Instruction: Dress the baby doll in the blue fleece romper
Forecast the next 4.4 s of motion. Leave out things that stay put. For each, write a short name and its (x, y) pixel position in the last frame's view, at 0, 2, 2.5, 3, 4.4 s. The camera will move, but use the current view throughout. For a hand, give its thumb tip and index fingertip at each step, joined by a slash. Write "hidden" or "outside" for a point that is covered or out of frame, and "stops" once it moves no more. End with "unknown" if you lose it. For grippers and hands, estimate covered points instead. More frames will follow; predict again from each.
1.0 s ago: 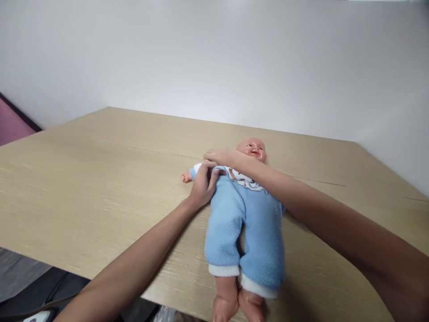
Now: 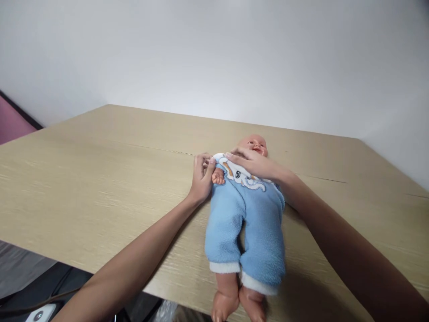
right hand: (227, 160)/(226, 159) (244, 163)/(239, 162) (244, 162)/(238, 159) (244, 159)/(240, 159) (290, 198)/(294, 185)

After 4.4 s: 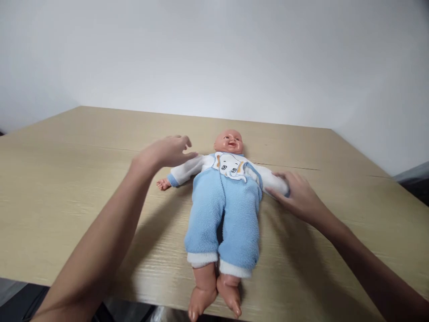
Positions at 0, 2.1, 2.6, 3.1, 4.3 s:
left hand: (201, 157)/(193, 149) (249, 159)/(245, 161) (245, 152)/(239, 156) (243, 157)/(241, 154) (233, 156)/(230, 153)
right hand: (268, 188)/(271, 175) (260, 162)/(255, 168) unknown

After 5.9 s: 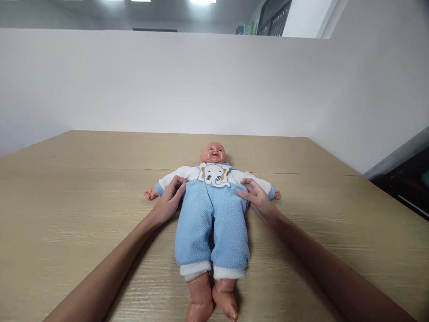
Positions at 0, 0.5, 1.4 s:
left hand: (186, 183)/(186, 187) (186, 182)/(186, 188) (224, 173)/(223, 171)
right hand: (239, 191)/(243, 184) (246, 188)/(245, 183) (256, 194)/(258, 180)

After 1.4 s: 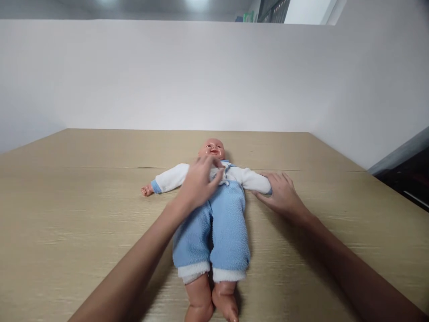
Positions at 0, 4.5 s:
baby doll in white top: (214, 188) (199, 173)
blue fleece romper: (212, 215) (192, 202)
left hand: (222, 171)/(221, 168) (194, 138)/(201, 140)
right hand: (255, 192)/(258, 177) (239, 201)/(238, 201)

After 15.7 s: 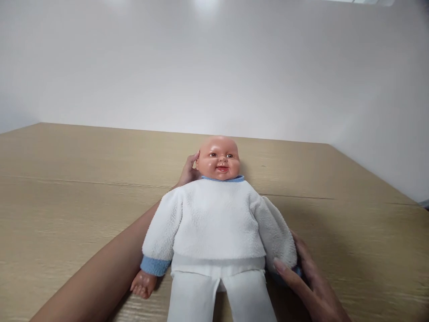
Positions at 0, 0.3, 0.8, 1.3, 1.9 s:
baby doll in white top: (219, 243) (222, 240) (222, 238) (222, 237) (225, 234)
left hand: (200, 151)/(217, 154) (203, 151)/(225, 159) (208, 154)/(226, 161) (210, 156)/(225, 161) (210, 155)/(223, 159)
right hand: (280, 254)/(279, 228) (273, 260)/(279, 233) (271, 267)/(275, 234) stops

